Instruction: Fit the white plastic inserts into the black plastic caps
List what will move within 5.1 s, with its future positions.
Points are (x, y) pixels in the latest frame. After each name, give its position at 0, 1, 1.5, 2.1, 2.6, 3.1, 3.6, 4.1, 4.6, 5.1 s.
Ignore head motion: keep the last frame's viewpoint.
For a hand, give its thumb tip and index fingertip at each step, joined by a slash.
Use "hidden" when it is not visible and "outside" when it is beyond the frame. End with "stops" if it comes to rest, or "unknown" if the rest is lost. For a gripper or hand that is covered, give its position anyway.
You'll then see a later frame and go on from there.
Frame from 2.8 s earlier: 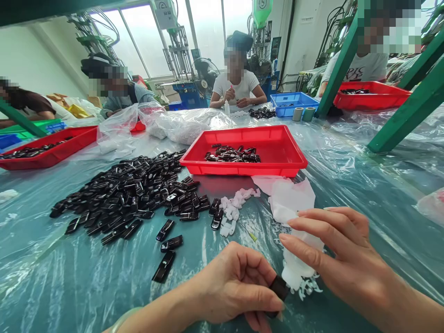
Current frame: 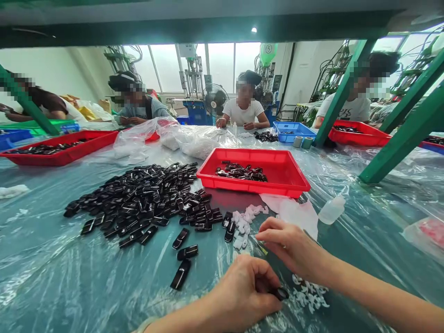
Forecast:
black plastic cap: (280, 293) (275, 277) (273, 276) (273, 275) (271, 269) (269, 266) (276, 277) (283, 291) (280, 284) (278, 281)
left hand: (282, 308)/(282, 298) (278, 287)/(277, 282) (280, 286)/(279, 283) (280, 285)/(280, 282) (281, 278)/(273, 276) (276, 254)/(268, 266) (282, 267)/(272, 274) (290, 286)/(284, 289) (287, 283)/(284, 289) (280, 285)/(282, 295)
right hand: (268, 237)/(257, 244) (281, 265)/(278, 272) (286, 278)/(272, 276) (286, 279)/(275, 280) (292, 256)/(285, 260) (291, 251)/(287, 260) (288, 252)/(286, 260) (282, 267)/(282, 278) (291, 273)/(276, 274) (292, 274)/(281, 281)

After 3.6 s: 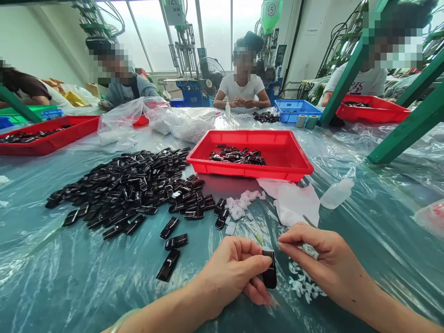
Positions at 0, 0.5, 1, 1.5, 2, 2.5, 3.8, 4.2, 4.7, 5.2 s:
translucent squeeze bottle: (336, 194) (336, 194) (336, 194) (336, 194) (336, 194) (336, 194) (336, 194) (336, 194) (314, 213) (299, 248)
black plastic cap: (269, 269) (276, 284) (273, 276) (272, 271) (248, 215) hidden hidden hidden hidden hidden
black plastic cap: (176, 241) (176, 241) (176, 241) (176, 241) (176, 241) (176, 241) (265, 256) (256, 247) (272, 266) (277, 278)
left hand: (276, 259)/(265, 265) (284, 280)/(277, 281) (280, 276)/(277, 281) (273, 277)/(275, 285) (255, 206)/(250, 214) (238, 159)/(236, 162) (269, 242)/(271, 247) (265, 237)/(262, 245) (285, 279)/(283, 272) (289, 294)/(291, 293)
right hand: (284, 242)/(281, 250) (276, 259)/(276, 270) (286, 266)/(269, 268) (287, 266)/(274, 275) (287, 252)/(273, 231) (287, 260)/(272, 246) (284, 266)/(273, 248) (329, 187)/(370, 165) (323, 211)/(310, 194) (311, 239)/(288, 231)

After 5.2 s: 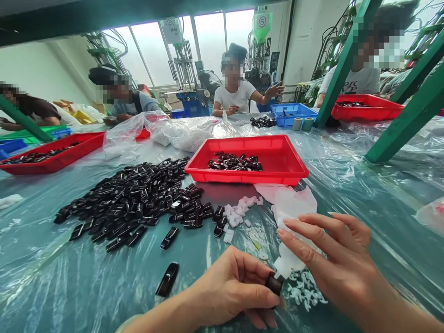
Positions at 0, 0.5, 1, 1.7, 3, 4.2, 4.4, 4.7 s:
translucent squeeze bottle: (293, 254) (291, 258) (294, 262) (292, 260) (294, 266) stops
black plastic cap: (273, 286) (275, 289) (274, 289) (276, 292) stops
left hand: (284, 302)/(288, 301) (286, 307)/(287, 311) (284, 305)/(286, 306) (287, 309)/(285, 316) (285, 309)/(286, 313) (288, 312)/(289, 319) stops
right hand: (304, 245)/(281, 237) (303, 255)/(280, 245) (308, 258)/(282, 250) (306, 261)/(279, 250) (306, 258)/(283, 252) stops

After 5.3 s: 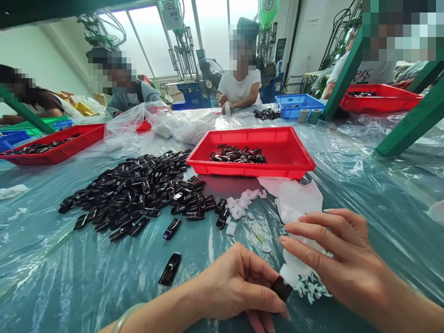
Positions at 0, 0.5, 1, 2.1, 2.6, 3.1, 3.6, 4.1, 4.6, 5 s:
translucent squeeze bottle: (298, 259) (297, 257) (297, 254) (339, 189) stops
black plastic cap: (281, 290) (281, 290) (280, 286) (277, 289) (275, 279) (275, 286) (273, 280) stops
small white plastic insert: hidden hidden hidden hidden hidden hidden hidden (279, 260) (271, 270) (271, 269)
left hand: (290, 309)/(291, 313) (292, 308)/(291, 314) (292, 304)/(284, 306) (289, 311)/(295, 290) (287, 302)/(289, 291) (288, 307)/(287, 300) (285, 301)/(283, 297) (283, 292)/(282, 289) (283, 290)/(286, 292) (283, 290)/(284, 292)
right hand: (309, 252)/(286, 246) (313, 255)/(286, 245) (311, 242)/(286, 243) (331, 185)/(331, 180) (327, 186)/(335, 179) (284, 245)/(275, 246) (281, 246)/(275, 251) (281, 262)/(281, 268) (283, 272)/(270, 279) (280, 275)/(275, 292)

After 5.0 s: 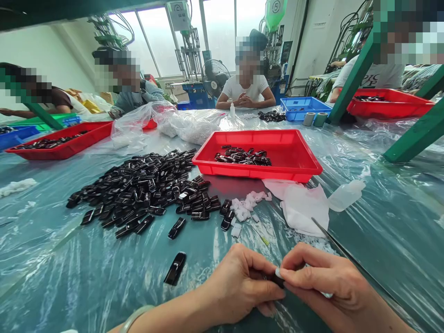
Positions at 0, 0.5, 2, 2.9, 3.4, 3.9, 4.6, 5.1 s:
black plastic cap: (277, 281) (278, 283) (282, 289) (284, 284) (283, 286) (260, 235) hidden hidden
left hand: (291, 294)/(291, 295) (289, 297)/(291, 299) (294, 285)/(293, 294) (295, 294)/(298, 300) (292, 292)/(294, 300) (274, 230)/(268, 242) (238, 188)/(233, 180) (167, 280)/(181, 286)
right hand: (288, 279)/(283, 295) (288, 282)/(283, 298) (297, 268)/(302, 282) (292, 280)/(282, 287) (295, 281)/(280, 289) (298, 261)/(279, 242) (293, 271)/(278, 270) (291, 271)/(278, 270)

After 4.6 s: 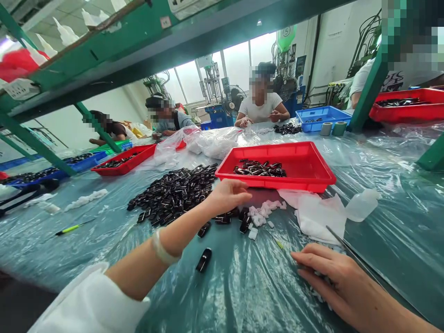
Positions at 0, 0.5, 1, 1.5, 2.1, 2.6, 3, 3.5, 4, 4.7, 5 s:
translucent squeeze bottle: (362, 205) (362, 205) (362, 205) (362, 205) (362, 205) (362, 205) (363, 202) (358, 201) (325, 234) (319, 251) (319, 253)
black plastic cap: (204, 260) (207, 258) (289, 273) (291, 262) (287, 259) (277, 250) (278, 252) (287, 261) (295, 271) (301, 278) (303, 280)
left hand: (253, 194)/(249, 188) (200, 263)/(210, 271) (282, 277)/(299, 258) (299, 252)/(290, 248) (292, 246)/(283, 249) (282, 238)/(274, 240) (283, 240)/(275, 240) (294, 248)/(283, 249) (308, 269)/(294, 264) (315, 291)/(301, 279) (313, 291)/(301, 278)
right hand: (304, 268)/(291, 266) (302, 267)/(290, 266) (301, 276)/(291, 278) (298, 284)/(307, 299) (296, 278)/(295, 290) (337, 223)/(344, 201) (344, 199)/(379, 182) (343, 206)/(345, 190) (332, 234)/(308, 215) (336, 247)/(305, 237) (334, 248)/(306, 241)

